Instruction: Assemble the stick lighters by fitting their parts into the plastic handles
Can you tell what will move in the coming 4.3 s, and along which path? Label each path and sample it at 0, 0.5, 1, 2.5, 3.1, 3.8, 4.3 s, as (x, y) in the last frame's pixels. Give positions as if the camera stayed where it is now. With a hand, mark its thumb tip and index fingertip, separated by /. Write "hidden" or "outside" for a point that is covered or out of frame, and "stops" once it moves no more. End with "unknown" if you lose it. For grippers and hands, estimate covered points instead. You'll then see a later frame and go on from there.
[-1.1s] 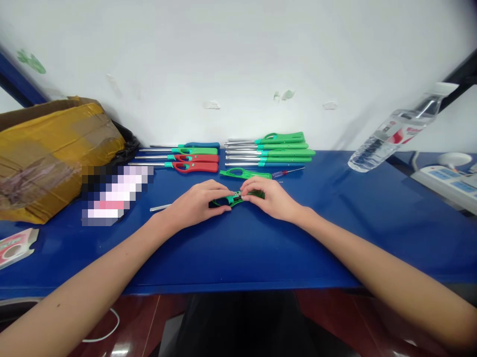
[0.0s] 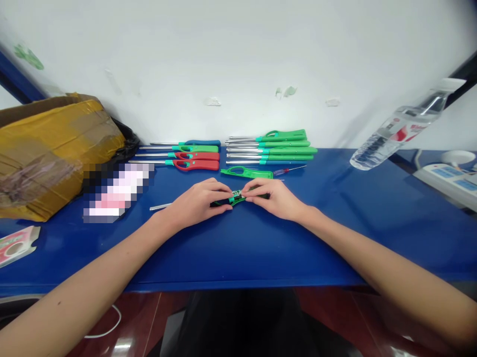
left hand: (231, 207)/(236, 201) (232, 209)/(237, 202) (231, 208)/(237, 202) (232, 207)/(235, 203) (231, 207)/(238, 197) (227, 203)/(230, 188) (221, 198)/(226, 196)
right hand: (247, 198)/(240, 201) (246, 196)/(243, 200) (247, 196)/(239, 200) (247, 203)/(240, 201) (250, 199)/(242, 189) (250, 201)/(239, 196) (249, 203)/(237, 196)

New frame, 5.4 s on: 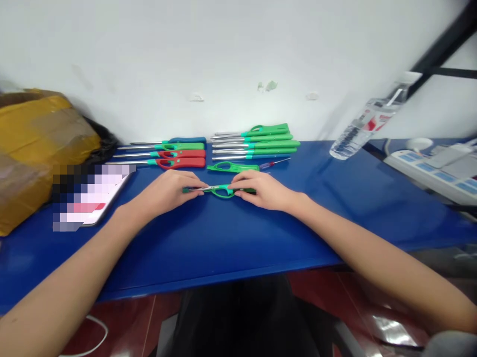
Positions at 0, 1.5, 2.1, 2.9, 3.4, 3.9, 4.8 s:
green stick lighter body with metal nozzle: (223, 189) (222, 191) (222, 191) (227, 190) (233, 191) (232, 192) (236, 189)
left hand: (208, 193)/(212, 190) (206, 190)/(209, 185) (207, 193)/(208, 195) (214, 196)/(219, 187) (231, 217)/(238, 192) (230, 214)/(238, 194) (231, 211)/(236, 194)
right hand: (240, 195)/(229, 193) (239, 195)/(228, 194) (240, 195)/(228, 195) (242, 191)/(233, 182) (243, 194)/(234, 186) (243, 194)/(235, 191) (253, 188)/(247, 189)

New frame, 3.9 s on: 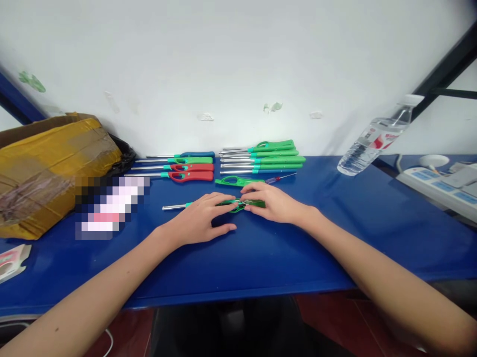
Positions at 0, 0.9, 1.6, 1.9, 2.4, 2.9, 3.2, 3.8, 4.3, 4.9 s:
green stick lighter body with metal nozzle: (237, 205) (240, 203) (237, 203) (234, 201) (235, 202) (235, 204) (234, 205) (227, 206) stops
left hand: (234, 228)/(243, 208) (235, 225)/(241, 208) (230, 213)/(234, 209) (230, 211)/(234, 208) (231, 213)/(235, 208) (231, 214)/(237, 209) (232, 213)/(239, 208) (214, 207)/(216, 204) (207, 205)/(213, 201) (207, 204)/(209, 207)
right hand: (247, 208)/(239, 204) (257, 202)/(251, 203) (256, 203)/(249, 202) (255, 202)/(249, 202) (253, 202)/(247, 199) (250, 210)/(241, 204) (249, 211)/(240, 205) (242, 215)/(234, 205) stops

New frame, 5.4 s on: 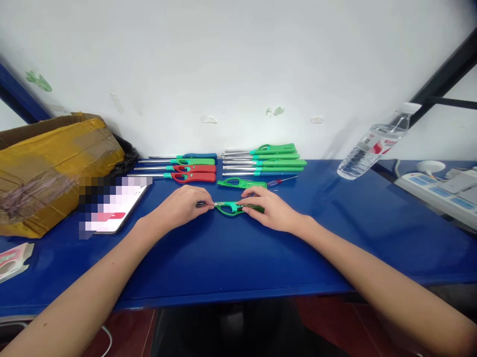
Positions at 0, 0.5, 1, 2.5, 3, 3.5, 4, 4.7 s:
green plastic handle cover: (241, 183) (241, 183) (243, 183) (236, 207) (237, 208) (237, 208) (238, 209) (235, 203)
left hand: (211, 206)/(212, 209) (212, 206)/(213, 210) (214, 206)/(214, 209) (214, 207)/(221, 194) (216, 208)/(222, 204) (216, 204)/(221, 206) (226, 207)/(223, 204) (224, 205)/(221, 203)
right hand: (246, 210)/(237, 206) (245, 209)/(239, 207) (251, 185)/(248, 177) (239, 215)/(230, 202) (240, 215)/(229, 204) (238, 215)/(229, 203) (239, 212)/(230, 204) (243, 210)/(236, 203)

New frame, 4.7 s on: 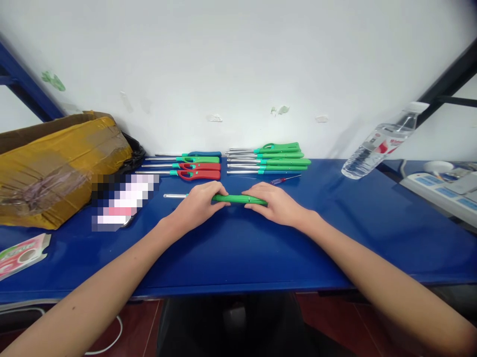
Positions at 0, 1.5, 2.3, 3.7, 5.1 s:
left hand: (229, 201)/(226, 199) (228, 199)/(235, 187) (234, 203)/(236, 193) (221, 199)/(220, 195) (236, 200)/(236, 195)
right hand: (247, 207)/(240, 199) (256, 178)/(249, 188) (247, 200)/(239, 192) (281, 183)/(280, 184) (263, 190)/(255, 191)

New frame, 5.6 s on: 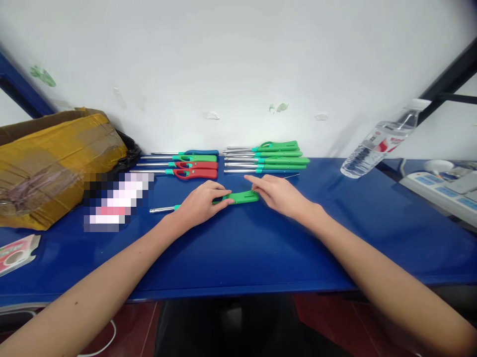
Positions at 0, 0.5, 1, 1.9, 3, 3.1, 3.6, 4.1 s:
small screwdriver with red-purple handle: (291, 177) (291, 177) (291, 177) (278, 167) (258, 164) (258, 164) (252, 165) (245, 172)
right hand: (260, 189)/(244, 178) (261, 190)/(245, 187) (262, 195)/(248, 188) (275, 165)/(270, 160) (259, 153)/(255, 151) (258, 153)/(254, 151) (251, 163)/(247, 158) (247, 170)/(237, 167)

